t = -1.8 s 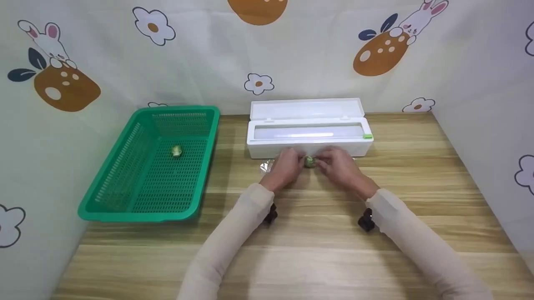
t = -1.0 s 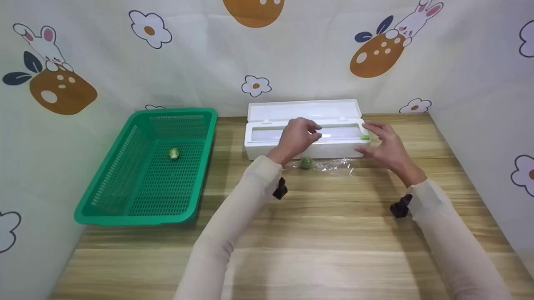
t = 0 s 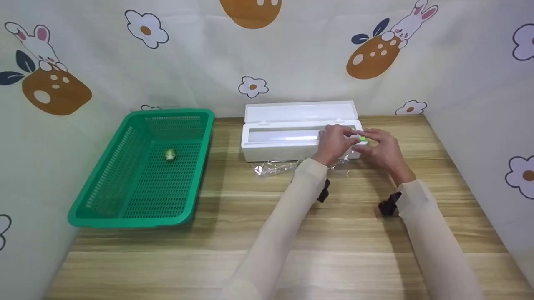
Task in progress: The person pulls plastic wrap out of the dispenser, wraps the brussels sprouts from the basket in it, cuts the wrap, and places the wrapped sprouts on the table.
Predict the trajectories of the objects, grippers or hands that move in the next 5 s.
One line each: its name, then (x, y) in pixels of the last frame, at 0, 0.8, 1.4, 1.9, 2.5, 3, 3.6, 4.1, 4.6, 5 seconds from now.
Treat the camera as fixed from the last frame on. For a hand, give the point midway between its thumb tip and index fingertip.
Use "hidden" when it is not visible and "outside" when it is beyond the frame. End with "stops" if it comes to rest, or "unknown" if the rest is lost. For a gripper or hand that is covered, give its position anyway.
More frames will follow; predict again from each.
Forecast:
left hand: (356, 138) (355, 140) (326, 141) (287, 144) (241, 142) (252, 140) (255, 147) (255, 149) (252, 164) (254, 178)
right hand: (353, 142) (354, 142) (354, 142) (355, 142) (352, 142) (352, 143) (345, 148) (346, 151) (349, 160) (350, 168)

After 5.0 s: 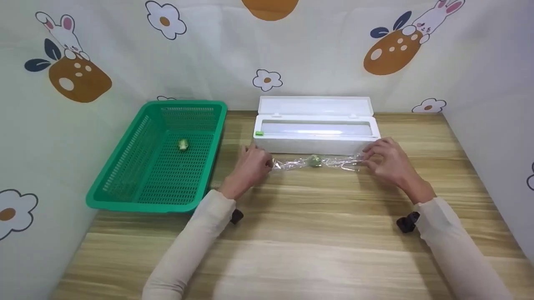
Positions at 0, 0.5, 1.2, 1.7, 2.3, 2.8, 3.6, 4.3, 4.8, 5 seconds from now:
brussels sprout: (315, 161) (315, 161) (315, 161) (315, 159) (316, 160) (322, 164) (318, 179) (315, 177) (313, 179) (313, 180)
clear plastic wrap piece: (315, 163) (315, 164) (319, 161) (315, 163) (316, 162) (318, 164) (319, 186) (311, 174) (311, 171) (310, 169)
left hand: (265, 170) (265, 176) (292, 161) (307, 161) (308, 164) (314, 175) (313, 184) stops
right hand: (362, 165) (357, 174) (341, 153) (318, 162) (315, 166) (321, 168) (331, 162) (318, 189) (314, 179) (314, 176)

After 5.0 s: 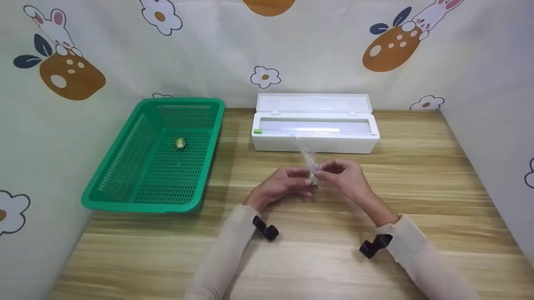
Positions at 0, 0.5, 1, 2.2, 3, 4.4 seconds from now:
clear plastic wrap piece: (311, 167) (311, 165) (312, 176) (308, 167) (310, 179) (305, 172)
left hand: (310, 180) (310, 179) (311, 188) (305, 180) (302, 178) (300, 170)
right hand: (314, 174) (312, 174) (312, 181) (307, 179) (308, 183) (302, 181)

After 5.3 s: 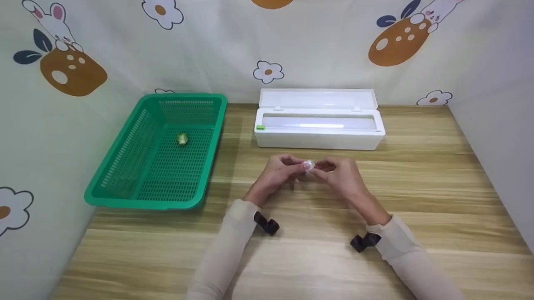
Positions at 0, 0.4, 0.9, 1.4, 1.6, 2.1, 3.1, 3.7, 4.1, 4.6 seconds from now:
brussels sprout: (308, 167) (307, 169) (311, 172) (310, 173) (310, 174) (308, 174) (305, 168) (300, 169) (298, 172) (293, 171)
clear plastic wrap piece: (308, 167) (307, 169) (311, 172) (310, 173) (310, 174) (308, 174) (305, 168) (300, 169) (298, 172) (293, 171)
left hand: (304, 167) (302, 169) (305, 172) (305, 171) (306, 173) (302, 173) (300, 168) (295, 171) (292, 173) (287, 173)
right hand: (309, 171) (307, 173) (308, 173) (306, 176) (308, 178) (306, 175) (305, 169) (300, 166) (299, 168) (294, 172)

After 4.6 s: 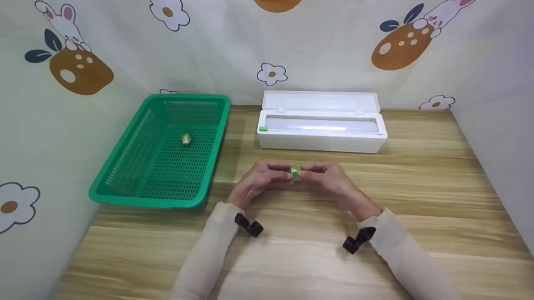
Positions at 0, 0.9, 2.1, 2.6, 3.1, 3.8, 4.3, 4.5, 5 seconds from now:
brussels sprout: (295, 172) (275, 174) (254, 170) stops
clear plastic wrap piece: (295, 172) (275, 174) (254, 170) stops
left hand: (289, 174) (268, 174) (246, 171) (244, 168) (240, 165) (247, 157) (267, 146) (273, 139) (281, 131)
right hand: (296, 174) (274, 176) (253, 171) (251, 169) (257, 168) (281, 161) (311, 143) (324, 138) (349, 129)

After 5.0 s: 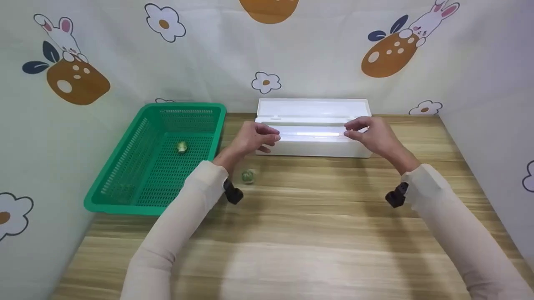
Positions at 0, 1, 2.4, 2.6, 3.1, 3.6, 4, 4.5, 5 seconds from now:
left hand: (276, 138) (275, 133) (271, 138) (271, 137) (273, 135) (274, 134) (273, 124) (276, 125) (268, 124)
right hand: (342, 134) (352, 137) (354, 140) (354, 138) (356, 133) (355, 129) (356, 127) (355, 126) (360, 123)

